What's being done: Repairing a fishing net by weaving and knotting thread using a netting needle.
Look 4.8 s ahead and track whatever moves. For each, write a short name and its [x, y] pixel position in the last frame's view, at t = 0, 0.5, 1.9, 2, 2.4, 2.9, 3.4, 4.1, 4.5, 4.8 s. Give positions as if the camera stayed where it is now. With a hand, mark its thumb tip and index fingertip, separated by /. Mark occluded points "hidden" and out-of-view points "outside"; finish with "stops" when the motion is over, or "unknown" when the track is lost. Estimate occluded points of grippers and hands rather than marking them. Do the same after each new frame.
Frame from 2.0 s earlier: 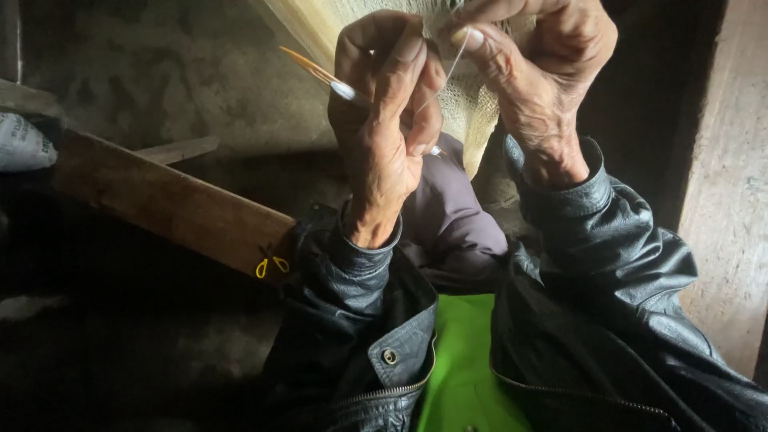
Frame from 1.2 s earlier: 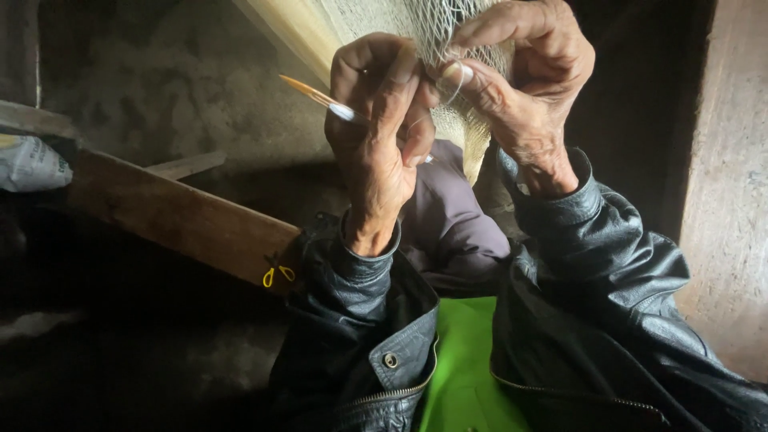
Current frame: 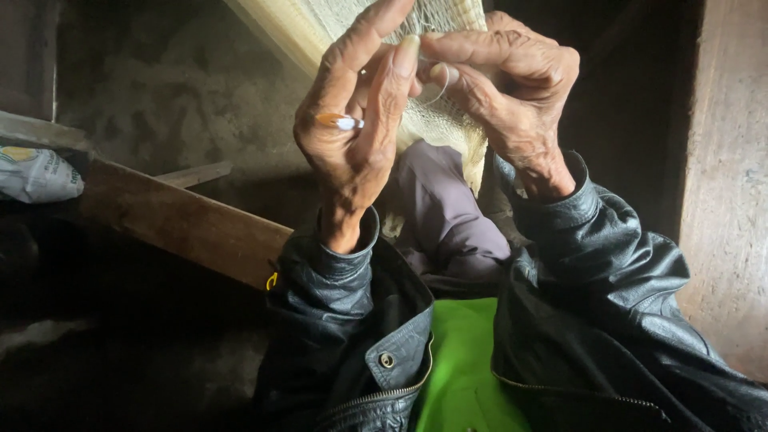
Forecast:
orange netting needle with white thread: [347, 122] [343, 123] [341, 123] [338, 121] [360, 126] [357, 150] [362, 150] [367, 153] [382, 155] [372, 156]
left hand: [409, 60]/[391, 10] [411, 63]/[389, 17] [412, 65]/[396, 30] [404, 60]/[391, 30] [407, 63]/[399, 45] [399, 95]/[386, 79] [409, 86]/[401, 72] [418, 72]/[401, 64] [412, 69]/[409, 62] [423, 89]/[398, 70]
right hand: [436, 74]/[433, 42] [429, 69]/[452, 70] [437, 75]/[427, 40] [437, 71]/[427, 42] [442, 65]/[433, 38] [433, 67]/[436, 44] [439, 62]/[442, 63] [432, 66]/[442, 53] [431, 69]/[444, 65] [434, 57]/[437, 70]

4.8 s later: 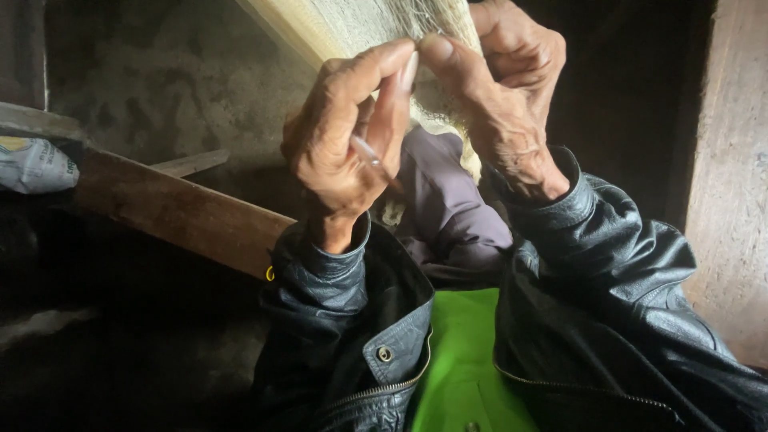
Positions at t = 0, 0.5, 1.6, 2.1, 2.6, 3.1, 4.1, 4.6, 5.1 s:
orange netting needle with white thread: [366, 151] [361, 146] [349, 134] [345, 135] [340, 138] [334, 128] [333, 122] [330, 108] [308, 116]
left hand: [421, 76]/[393, 57] [407, 74]/[379, 49] [404, 63]/[393, 49] [399, 57]/[385, 50] [402, 63]/[373, 40] [401, 64]/[380, 50] [403, 57]/[387, 48] [403, 33]/[394, 27] [371, 53]/[383, 56]
right hand: [432, 40]/[436, 55] [427, 36]/[431, 60] [438, 43]/[445, 49] [428, 50]/[438, 52] [426, 55]/[433, 58] [419, 58]/[427, 56] [432, 46]/[436, 36] [428, 42]/[432, 22] [418, 52]/[430, 26]

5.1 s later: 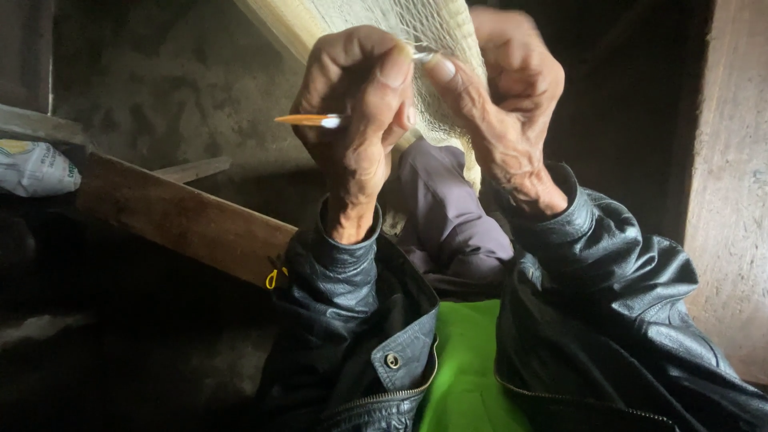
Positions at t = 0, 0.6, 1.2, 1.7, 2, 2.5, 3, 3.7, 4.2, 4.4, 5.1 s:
orange netting needle with white thread: [331, 121] [320, 123] [320, 125] [315, 119] [316, 117] [313, 113] [316, 111] [317, 120] [328, 131] [318, 127] [360, 155]
cream fishing net: [420, 48] [411, 59] [408, 59] [406, 66] [409, 71] [407, 75] [407, 64] [410, 68] [411, 55] [405, 58] [402, 39]
left hand: [396, 63]/[404, 66] [381, 61]/[379, 58] [388, 59]/[393, 58] [383, 66]/[393, 65] [384, 65]/[397, 76] [380, 62]/[387, 56] [383, 55]/[388, 55] [375, 70]/[382, 61] [391, 88]/[401, 92] [383, 98]/[395, 101] [430, 84]/[422, 64]
right hand: [437, 64]/[448, 40] [467, 61]/[488, 11] [440, 65]/[438, 34] [411, 55]/[422, 23] [407, 49]/[407, 29] [400, 40]/[412, 47] [430, 31]/[435, 32] [464, 42]/[464, 39] [468, 51]/[473, 53] [456, 64]/[462, 70] [448, 87]/[452, 84]

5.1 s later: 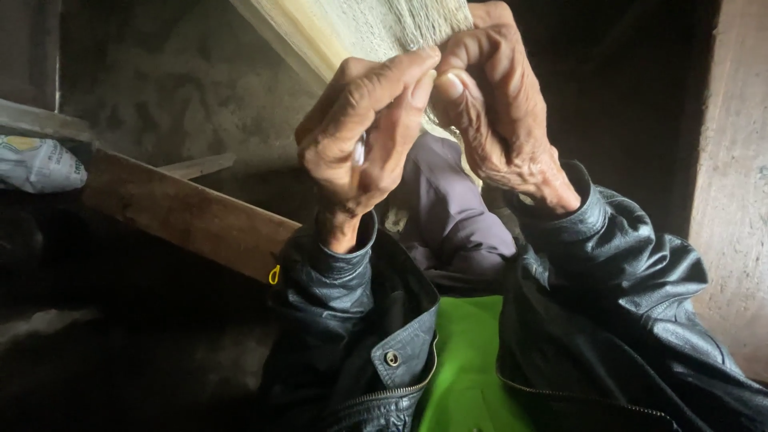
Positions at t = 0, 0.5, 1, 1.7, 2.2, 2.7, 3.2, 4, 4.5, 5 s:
orange netting needle with white thread: [359, 152] [388, 149] [314, 135] [293, 152] [286, 153] [291, 146] [311, 157] [299, 168] [293, 167] [309, 172]
cream fishing net: [400, 36] [394, 34] [400, 62] [394, 82] [388, 94] [384, 90] [377, 87] [374, 81] [372, 79] [373, 70]
left hand: [428, 81]/[420, 61] [433, 72]/[418, 46] [383, 80]/[373, 68] [361, 98]/[355, 89] [352, 98]/[353, 97] [358, 93]/[353, 83] [345, 191]/[305, 99] [361, 115]/[298, 98] [348, 114]/[338, 104] [350, 146]/[295, 114]
right hand: [446, 84]/[450, 81] [454, 46]/[461, 55] [414, 42]/outside [527, 210]/[552, 131] [255, 147]/[164, 138] [420, 94]/[387, 63] [387, 74]/[359, 68] [380, 85]/[388, 86] [387, 81]/[390, 75] [388, 102]/[388, 92]

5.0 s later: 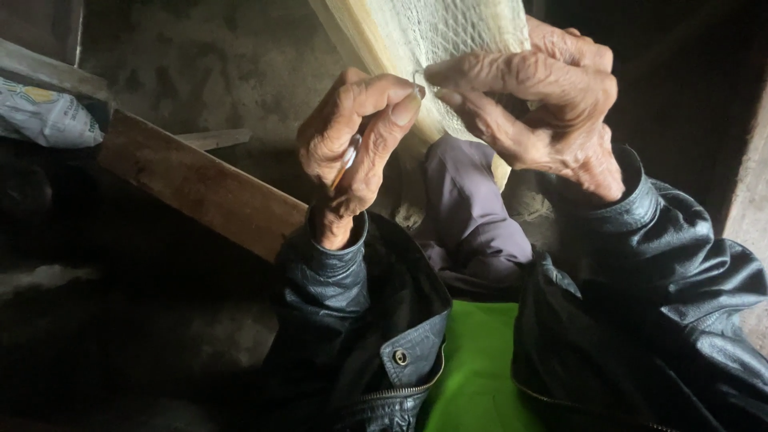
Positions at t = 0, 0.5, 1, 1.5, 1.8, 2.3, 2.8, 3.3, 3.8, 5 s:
left hand: [393, 131]/[348, 90] [404, 130]/[346, 95] [393, 135]/[343, 86] [380, 159]/[350, 86] [368, 193]/[350, 101] [390, 147]/[350, 95] [406, 127]/[410, 98] [424, 110]/[416, 93] [427, 110]/[419, 101] [434, 120]/[389, 81]
right hand: [446, 89]/[447, 78] [455, 72]/[444, 66] [458, 60]/[442, 50] [460, 59]/[445, 51] [435, 86]/[440, 76] [455, 61]/[440, 62] [449, 86]/[451, 76] [442, 90]/[442, 75] [444, 85]/[441, 80] [455, 71]/[452, 79]

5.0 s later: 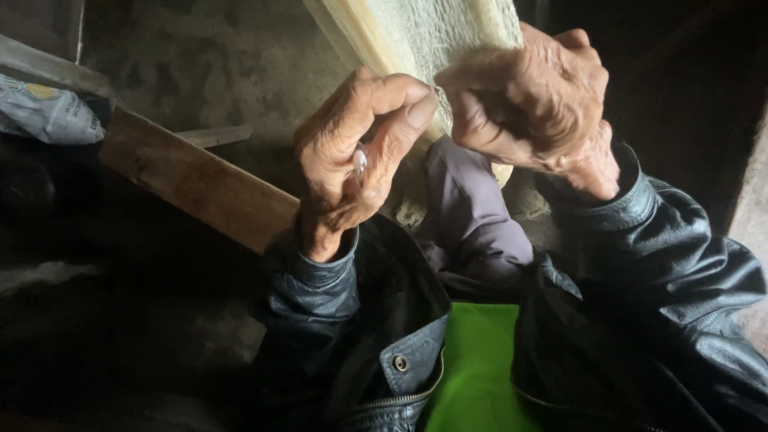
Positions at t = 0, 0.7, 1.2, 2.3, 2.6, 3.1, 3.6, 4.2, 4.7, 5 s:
orange netting needle with white thread: [359, 160] [355, 159] [353, 160] [348, 156] [342, 155] [330, 152] [336, 152] [339, 145] [337, 148] [332, 149]
cream fishing net: [427, 54] [427, 48] [425, 49] [422, 47] [418, 46] [410, 44] [409, 46] [411, 46] [405, 49] [401, 53]
left hand: [435, 122]/[389, 83] [404, 151]/[409, 96] [411, 117]/[388, 81] [381, 138]/[397, 90] [391, 102]/[394, 103] [361, 112]/[383, 88] [379, 110]/[359, 78] [385, 98]/[374, 69] [390, 122]/[335, 74] [363, 168]/[330, 74]
right hand: [456, 72]/[454, 80] [445, 80]/[442, 75] [429, 88]/[436, 72] [425, 88]/[425, 78] [434, 77]/[428, 79] [442, 84]/[424, 81] [431, 84]/[411, 77] [417, 85]/[416, 78] [415, 75]/[422, 92] [419, 72]/[431, 102]

